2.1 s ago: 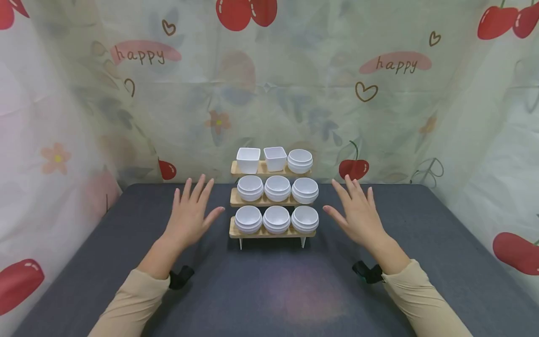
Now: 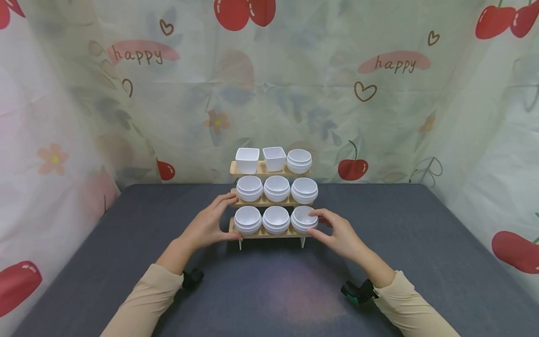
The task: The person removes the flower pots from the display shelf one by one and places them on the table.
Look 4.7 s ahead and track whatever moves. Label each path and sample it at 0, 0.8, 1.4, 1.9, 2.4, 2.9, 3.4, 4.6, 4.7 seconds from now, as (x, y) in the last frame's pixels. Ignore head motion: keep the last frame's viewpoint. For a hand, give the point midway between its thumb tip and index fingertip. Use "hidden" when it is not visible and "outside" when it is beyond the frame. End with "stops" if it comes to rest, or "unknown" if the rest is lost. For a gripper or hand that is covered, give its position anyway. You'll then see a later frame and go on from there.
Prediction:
round white flower pot: (304, 219) (304, 219) (304, 218) (302, 220) (298, 223) (294, 230) (287, 238) (261, 260) (260, 261)
right hand: (307, 222) (308, 223) (307, 223) (306, 225) (303, 228) (299, 234) (292, 242) (268, 261) (267, 262)

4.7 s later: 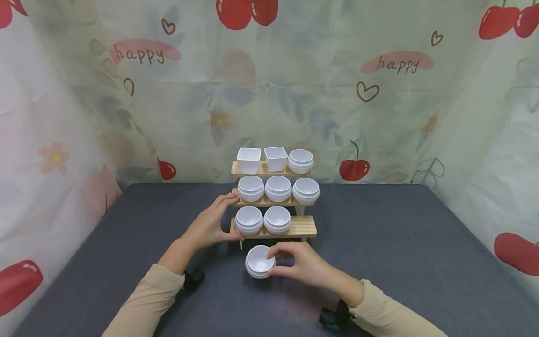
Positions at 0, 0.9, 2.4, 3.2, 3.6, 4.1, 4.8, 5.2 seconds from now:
round white flower pot: (261, 261) (245, 262) (236, 262) stops
right hand: (268, 262) (253, 262) (243, 261) (242, 259) (245, 256) (250, 252) (276, 232) (291, 225)

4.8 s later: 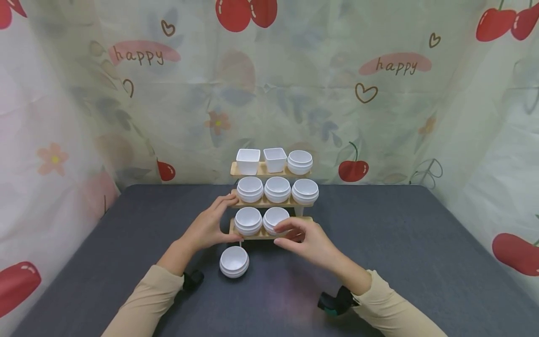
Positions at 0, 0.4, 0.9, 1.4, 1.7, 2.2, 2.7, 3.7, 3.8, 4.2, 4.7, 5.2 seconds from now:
round white flower pot: (276, 221) (276, 221) (276, 221) (276, 221) (276, 222) (276, 222) (278, 221) (280, 221) (280, 221) (281, 222) (282, 226) (284, 231)
right hand: (275, 233) (291, 226) (289, 222) (283, 220) (282, 221) (282, 222) (283, 221) (286, 222) (286, 222) (286, 224) (289, 227) (289, 232)

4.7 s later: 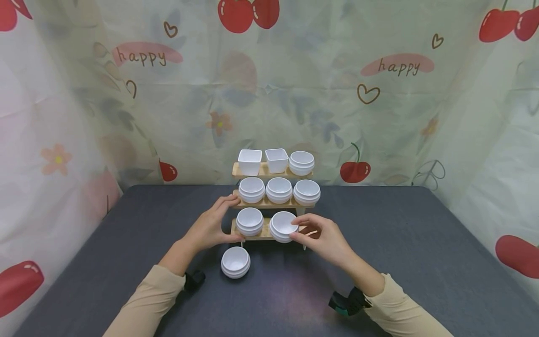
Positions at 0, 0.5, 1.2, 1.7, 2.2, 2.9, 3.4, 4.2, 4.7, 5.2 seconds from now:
round white flower pot: (284, 227) (285, 232) (284, 238) (280, 245) (277, 250) (273, 253) (270, 256) (268, 257) stops
right hand: (290, 228) (291, 232) (290, 239) (288, 244) (283, 249) (280, 252) (278, 254) (275, 257) stops

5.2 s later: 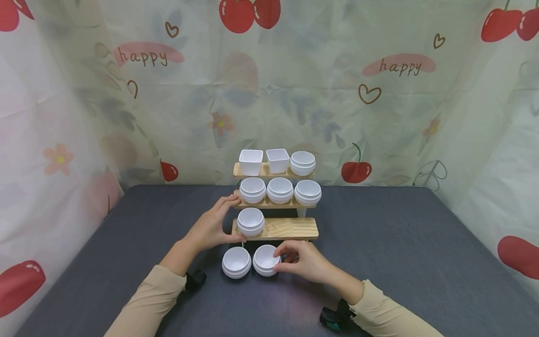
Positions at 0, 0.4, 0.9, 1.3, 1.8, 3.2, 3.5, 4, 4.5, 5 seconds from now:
right hand: (273, 259) (273, 259) (274, 259) (274, 259) (275, 257) (271, 228) (267, 224) (262, 222) (258, 222) (257, 224)

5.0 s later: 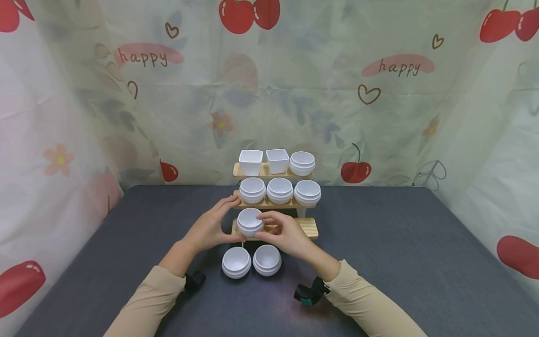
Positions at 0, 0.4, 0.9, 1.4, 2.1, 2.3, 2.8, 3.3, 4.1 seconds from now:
round white flower pot: (250, 222) (251, 225) (255, 225) (263, 227) (272, 228) (274, 230) (279, 230) (284, 232) (291, 237)
right hand: (257, 224) (258, 224) (262, 225) (270, 227) (278, 229) (281, 230) (286, 231) (290, 233) (298, 237)

